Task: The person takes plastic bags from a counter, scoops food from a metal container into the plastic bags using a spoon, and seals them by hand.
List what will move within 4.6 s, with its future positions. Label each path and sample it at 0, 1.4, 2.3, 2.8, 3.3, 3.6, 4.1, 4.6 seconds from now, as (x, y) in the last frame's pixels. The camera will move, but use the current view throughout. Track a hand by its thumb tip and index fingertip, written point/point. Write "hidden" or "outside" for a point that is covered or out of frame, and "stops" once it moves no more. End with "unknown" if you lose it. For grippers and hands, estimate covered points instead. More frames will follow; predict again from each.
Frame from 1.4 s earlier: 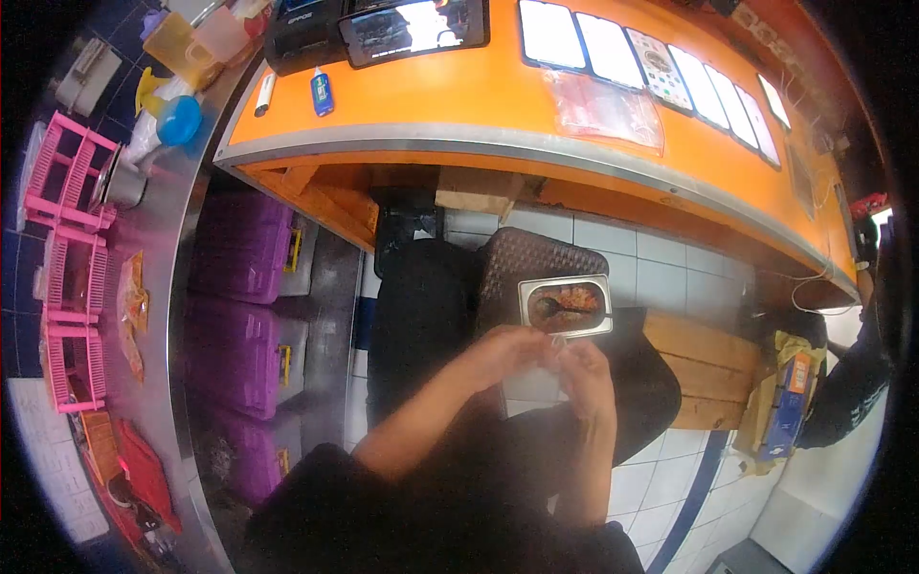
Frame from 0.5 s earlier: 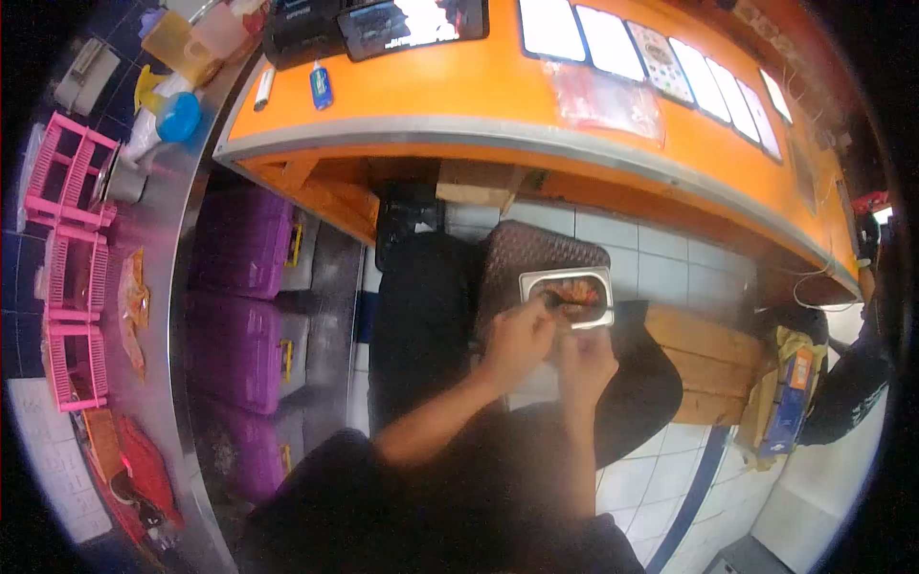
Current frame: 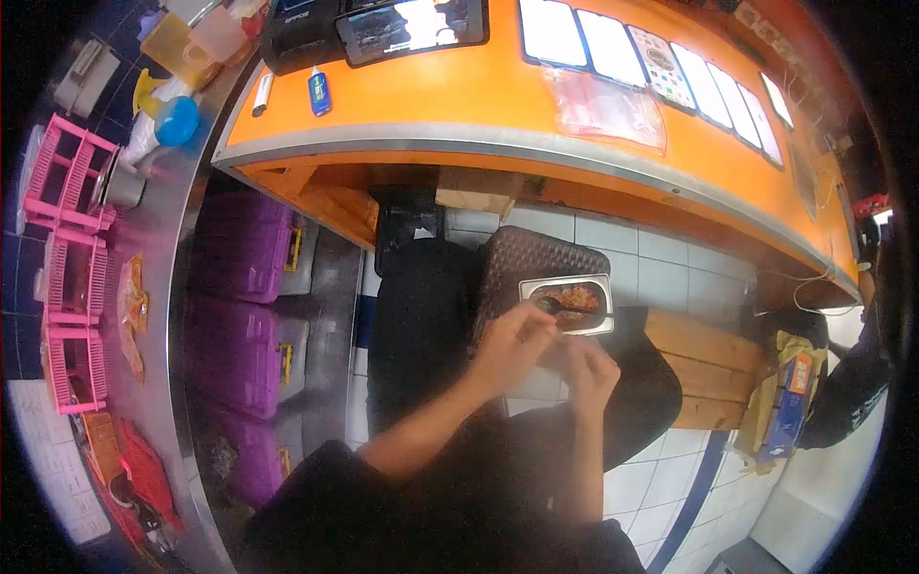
small clear plastic bag: (556, 342) (561, 362) (129, 353) hidden hidden hidden hidden hidden
left hand: (551, 327)/(547, 322) (557, 352)/(556, 346) (74, 337)/(75, 330) (136, 452)/(138, 459) (273, 308)/(242, 294) (601, 132)/(566, 75) (607, 135)/(581, 83) (601, 134)/(566, 84)
right hand: (562, 350)/(567, 336) (569, 360)/(575, 356) (563, 340)/(566, 340) (706, 266)/(703, 263) (674, 121)/(666, 118) (670, 118)/(671, 130) (654, 101)/(664, 125) (688, 108)/(677, 111)

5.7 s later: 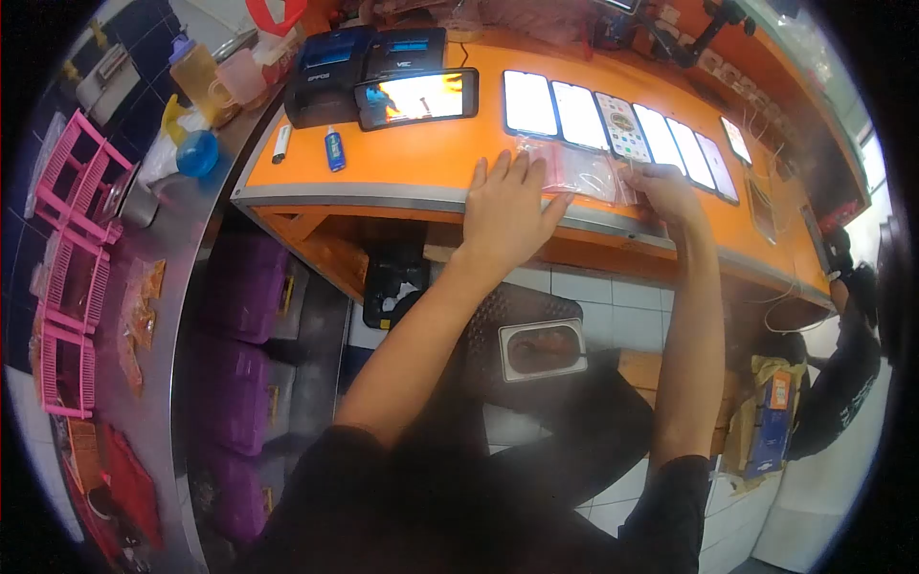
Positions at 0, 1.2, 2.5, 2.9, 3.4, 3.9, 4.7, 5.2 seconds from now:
small clear plastic bag: (626, 181) (667, 291) (532, 393) (532, 397) (533, 399) (545, 392) (547, 369) (542, 391)
left hand: (563, 192)/(538, 156) (566, 237)/(550, 189) (530, 400)/(523, 396) (525, 399)/(522, 398) (527, 399)/(523, 396) (538, 396)/(529, 398) (535, 377)/(534, 375) (543, 376)/(541, 387)
right hand: (626, 170)/(626, 181) (688, 290)/(691, 271) (537, 398)/(555, 380) (531, 403)/(547, 376) (531, 402)/(550, 379) (549, 393)/(561, 380) (544, 389)/(553, 388) (557, 388)/(546, 393)

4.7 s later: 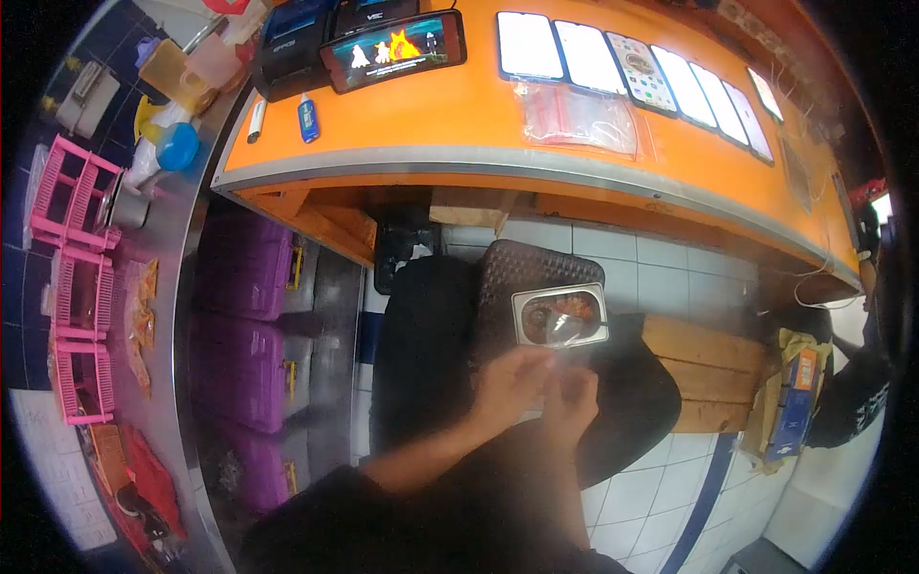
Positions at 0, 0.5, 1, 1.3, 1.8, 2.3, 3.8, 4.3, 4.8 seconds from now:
small clear plastic bag: (561, 347) (555, 373) (541, 357) (550, 355) (554, 364) (548, 378) (534, 392) stops
black long-handled spoon: (559, 317) (559, 317) (559, 317) (559, 317) (559, 317) (559, 317) (554, 338) (560, 336) (548, 331)
left hand: (546, 358)/(546, 355) (555, 357)/(553, 369) (531, 357)/(525, 352) (545, 363)/(536, 361) (542, 360)/(535, 359) (540, 351)/(538, 366) (528, 372)/(531, 379) (531, 376)/(530, 383) (538, 372)/(536, 378)
right hand: (558, 368)/(568, 367) (571, 368)/(559, 374) (529, 377)/(553, 352) (559, 355)/(594, 345) (565, 350)/(590, 335) (557, 368)/(582, 340) (576, 342)/(573, 338) (578, 348)/(575, 341) (572, 342)/(569, 337)

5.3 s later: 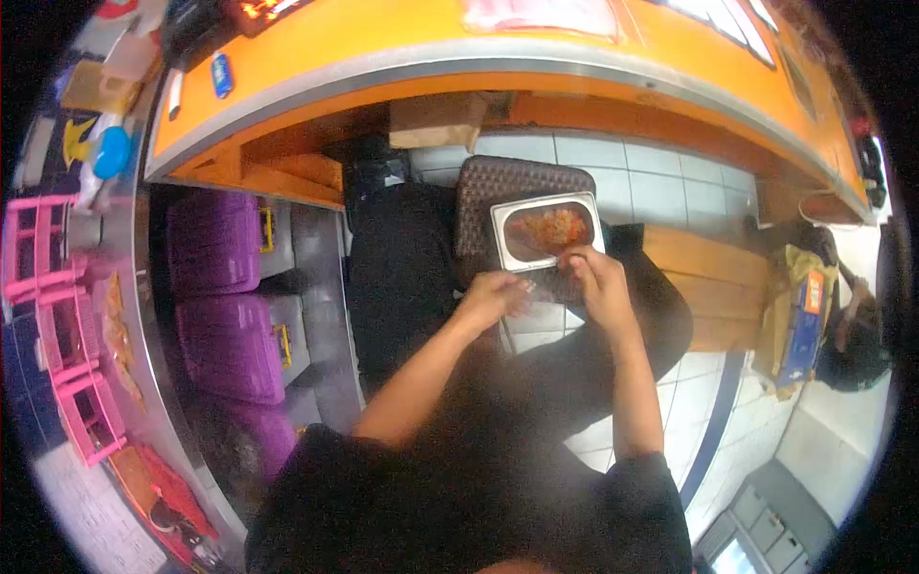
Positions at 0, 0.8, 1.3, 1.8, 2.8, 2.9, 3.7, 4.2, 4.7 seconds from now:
small clear plastic bag: (528, 294) (530, 298) (529, 306) (524, 308) (527, 234) (532, 232) (531, 235) (526, 242) (527, 231)
black long-handled spoon: (543, 251) (570, 241) (562, 242) (567, 240) (585, 235) (589, 234) (573, 259) (557, 270) (601, 250)
left hand: (527, 280)/(529, 288) (523, 277)/(525, 286) (522, 279)/(524, 288) (527, 283)/(526, 290) (517, 208)/(519, 214) (523, 211)/(527, 216) (515, 214)/(530, 217) (506, 216)/(524, 219) (506, 203)/(530, 209)
right hand: (572, 255)/(567, 253) (626, 231)/(608, 235) (618, 232)/(601, 236) (621, 235)/(606, 235) (644, 230)/(628, 229) (644, 230)/(629, 229) (636, 268)/(620, 261) (583, 326)/(588, 316) (678, 303)/(662, 283)

